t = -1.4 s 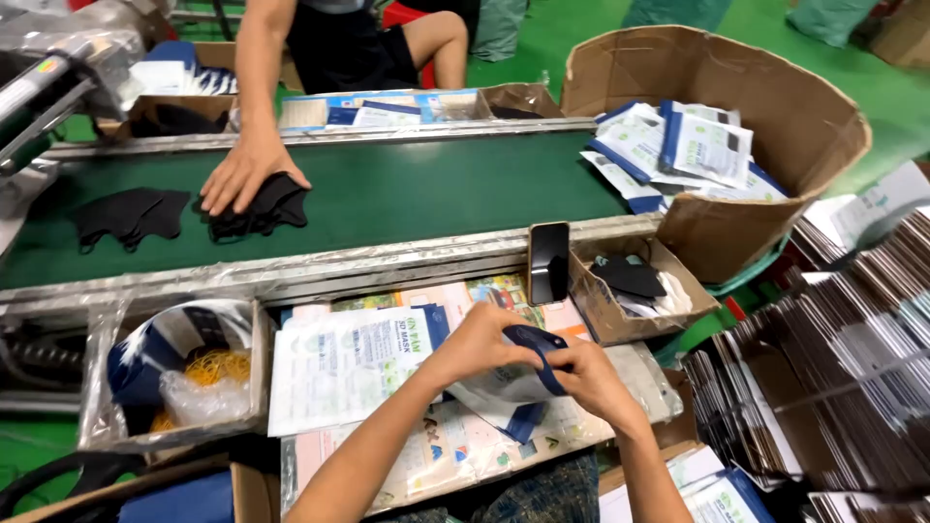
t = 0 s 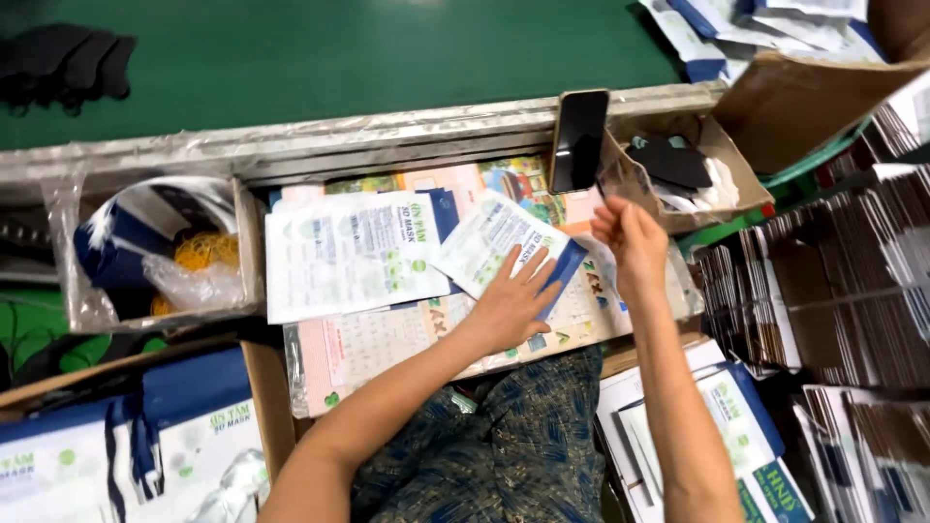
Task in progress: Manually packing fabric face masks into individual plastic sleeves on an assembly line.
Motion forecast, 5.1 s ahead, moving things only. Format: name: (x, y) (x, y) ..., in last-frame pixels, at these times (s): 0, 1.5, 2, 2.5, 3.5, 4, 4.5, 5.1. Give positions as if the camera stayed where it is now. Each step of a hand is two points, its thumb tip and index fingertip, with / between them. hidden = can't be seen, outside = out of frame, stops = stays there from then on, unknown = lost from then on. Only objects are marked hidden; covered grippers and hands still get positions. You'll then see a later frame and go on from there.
white and blue plastic mask sleeve: (506, 253) (340, 237) stops
bunch of black fabric masks: (65, 65) (65, 65) (65, 65) (190, 19) (685, 317) (502, 237) (502, 288) (527, 336)
left hand: (552, 332)/(557, 281) (436, 268)/(443, 236) (364, 141)/(355, 101) (246, 41)/outside (416, 250)/(446, 230) (496, 277)/(488, 251) (503, 326)/(469, 232) (514, 346)/(553, 290)
right hand: (631, 206)/(610, 201) (603, 232)/(593, 232) unknown

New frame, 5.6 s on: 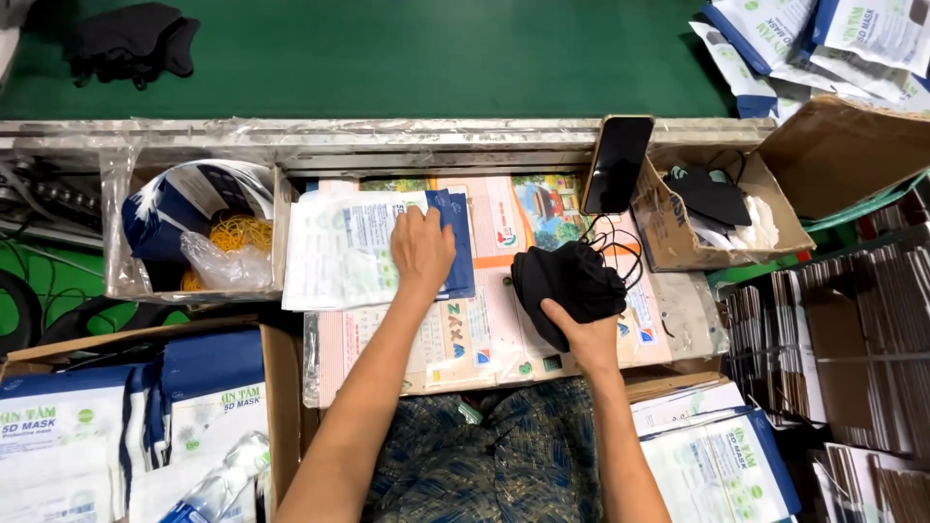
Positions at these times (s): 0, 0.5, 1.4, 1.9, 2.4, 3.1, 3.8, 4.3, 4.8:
white and blue plastic mask sleeve: (389, 250) (454, 264) (512, 264) (538, 298) (533, 272) (531, 223) (834, 55) stops
white and blue plastic mask sleeve: hidden (485, 327) (520, 327) stops
bunch of black fabric masks: (568, 288) (541, 267) hidden hidden hidden hidden hidden hidden hidden
bunch of black fabric masks: (131, 41) (131, 41) (131, 41) (131, 41) (131, 41) (131, 41) (299, 19) (583, 236) (667, 232)
left hand: (450, 230)/(436, 222) (482, 259)/(485, 255) (578, 322)/(602, 273) (572, 303)/(580, 274) (585, 267)/(578, 260) (536, 155)/(533, 166) (321, 43)/(314, 24) (547, 240)/(529, 186) (553, 278)/(559, 245)
right hand: (544, 305)/(564, 275) (519, 272)/(529, 248) (578, 312)/(585, 308) (580, 315)/(576, 298) (598, 271)/(602, 272) (593, 212)/(599, 212) (636, 225)/(631, 211) (587, 227)/(586, 192) (665, 253)/(677, 238)

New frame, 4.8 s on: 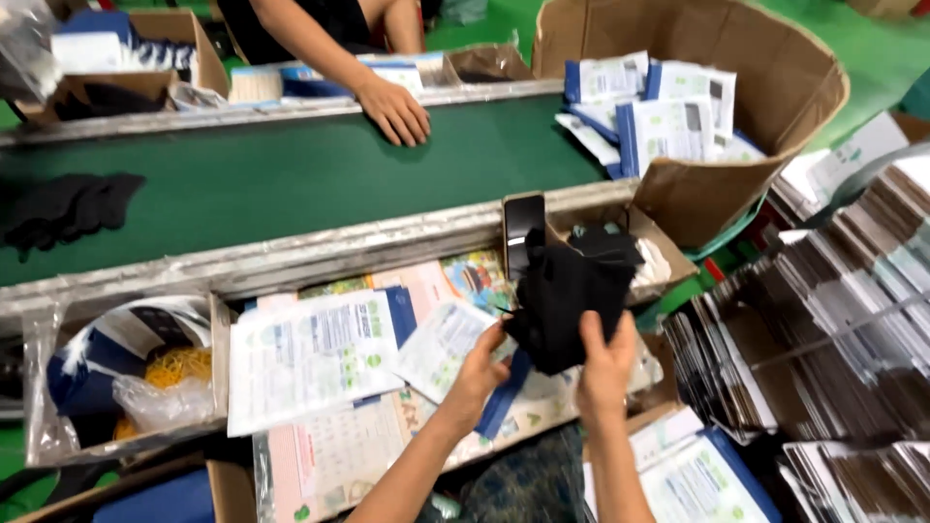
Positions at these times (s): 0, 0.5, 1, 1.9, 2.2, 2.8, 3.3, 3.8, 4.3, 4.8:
white and blue plastic mask sleeve: (453, 356) (453, 356) (453, 356) (437, 333) (468, 340) (489, 334) (504, 346) (522, 345) (488, 347) (714, 91)
white and blue plastic mask sleeve: hidden hidden hidden hidden (522, 399) (522, 399) (522, 399) (522, 399) (522, 399) (500, 349)
bunch of black fabric masks: (571, 298) (560, 363) (558, 373) (534, 347) (523, 335) (544, 336) hidden hidden hidden hidden
left hand: (499, 356)/(501, 325) (556, 395)/(534, 337) (551, 409)/(532, 387) (490, 346)/(485, 348) (475, 307)/(476, 294) (520, 342)/(523, 308) (538, 357)/(534, 314) (549, 338)/(545, 329) (483, 302)/(484, 317) (539, 393)/(532, 333)
right hand: (588, 314)/(595, 300) (559, 397)/(568, 369) (546, 411)/(546, 333) (523, 369)/(534, 341) (514, 346)/(534, 318) (557, 360)/(547, 338) (537, 352)/(537, 331) (562, 337)/(564, 327) (533, 337)/(544, 333) (597, 268)/(591, 258)

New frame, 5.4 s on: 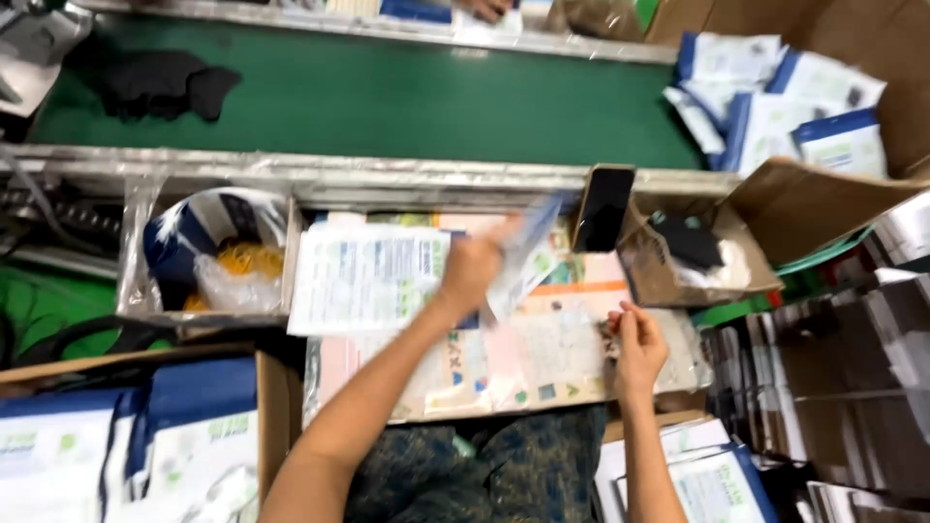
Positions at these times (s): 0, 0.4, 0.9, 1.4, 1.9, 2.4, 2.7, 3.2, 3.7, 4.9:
white and blue plastic mask sleeve: (523, 259) (395, 207) (432, 278) (421, 275) (421, 275) (421, 275) (421, 275) (421, 275) (421, 275) (473, 269)
bunch of black fabric masks: (160, 84) (160, 84) (160, 84) (160, 84) (262, 62) (484, 173) (566, 310) (586, 303) (564, 342) (600, 323)
left hand: (495, 250)/(514, 226) (391, 249)/(416, 219) (470, 328)/(452, 276) (388, 133)/(374, 109) (310, 95)/(252, 41) (466, 189)/(469, 175) (521, 285)/(524, 249) (548, 385)/(553, 318) (545, 385)/(539, 307) (531, 279)/(507, 270)
right hand: (627, 316)/(621, 308) (616, 331)/(611, 324) (610, 333)/(605, 326) (606, 328)/(603, 320) (608, 333)/(605, 326) (588, 259)/(617, 216) (571, 288)/(571, 259) (583, 305)/(614, 283) (545, 375)/(575, 316) (566, 329)/(582, 315)

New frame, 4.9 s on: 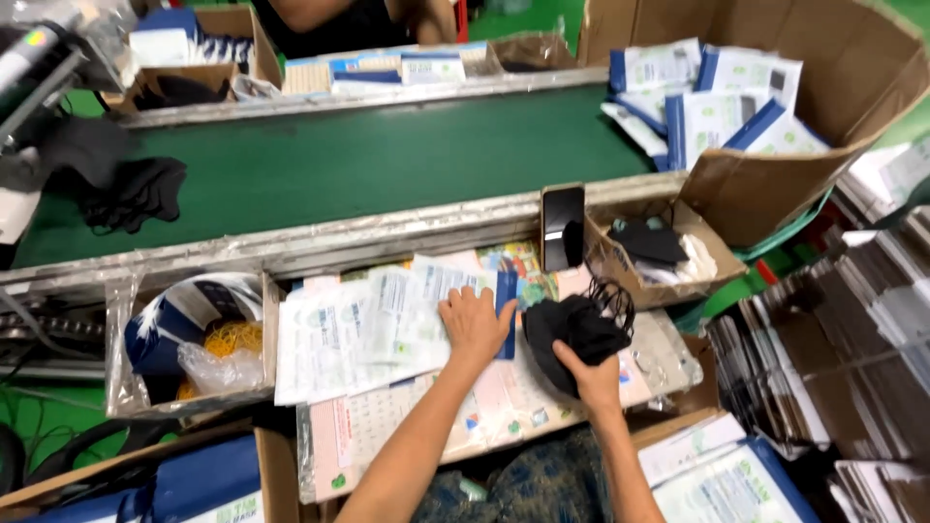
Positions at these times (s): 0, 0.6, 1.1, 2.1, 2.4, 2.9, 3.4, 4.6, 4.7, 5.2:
white and blue plastic mask sleeve: (458, 305) (454, 306) (506, 297) (541, 354) (554, 345) (529, 324) (729, 64) (775, 78) stops
bunch of black fabric masks: (134, 193) (134, 193) (134, 193) (134, 193) (134, 193) (134, 193) (134, 193) (634, 296) (619, 304) (557, 351)
left hand: (514, 304)/(490, 301) (502, 304)/(499, 300) (526, 327)/(525, 262) (562, 351)/(565, 329) (573, 333)/(565, 327) (534, 291)/(534, 288) (345, 180)/(294, 113) (492, 324)/(504, 308) (513, 339)/(519, 317) (528, 376)/(529, 337)
right hand: (556, 347)/(570, 330) (560, 347)/(571, 330) (547, 330)/(566, 295) (581, 366)/(572, 349) (584, 336)/(589, 330) (556, 306)/(560, 300) (719, 171)/(713, 157) (631, 304)/(649, 287) (630, 307)/(643, 288) (568, 374)/(604, 304)

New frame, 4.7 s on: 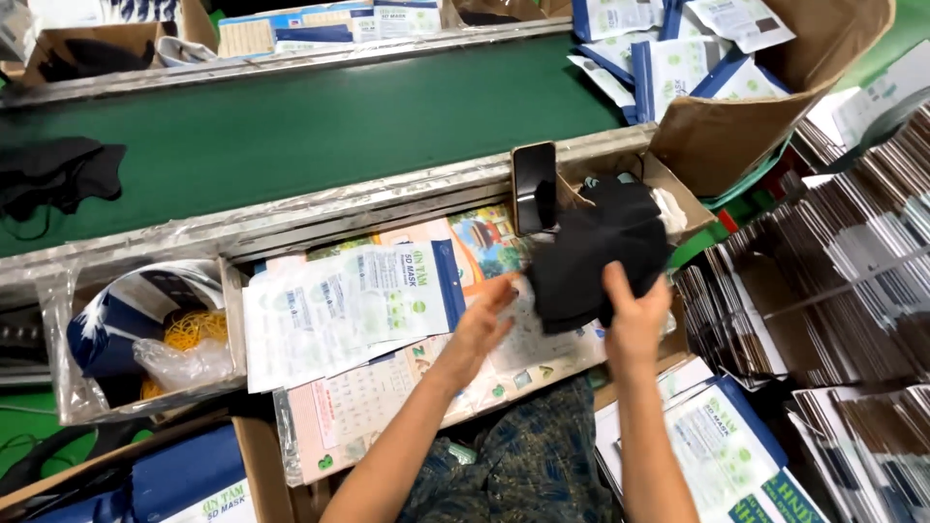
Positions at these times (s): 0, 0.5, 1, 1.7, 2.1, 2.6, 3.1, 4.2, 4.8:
white and blue plastic mask sleeve: (403, 291) (403, 291) (403, 291) (403, 291) (403, 291) (415, 291) (476, 307) (529, 329) (524, 337)
bunch of black fabric masks: (599, 261) (537, 312) (540, 339) (546, 340) (553, 375) (543, 306) (533, 289) (524, 311) hidden
left hand: (495, 303)/(499, 281) (512, 339)/(511, 300) (541, 370)/(516, 291) (554, 366)/(526, 271) (549, 371)/(572, 328) (470, 274)/(457, 268) (477, 279)/(480, 261) (550, 354)/(555, 278) (537, 334)/(540, 317)
right hand: (611, 264)/(622, 244) (551, 334)/(585, 262) (541, 354)/(544, 315) (537, 357)/(548, 316) (534, 355)/(537, 298) (537, 325)/(548, 299) (523, 309)/(535, 289) (551, 344)/(543, 326) (550, 348)/(544, 336)

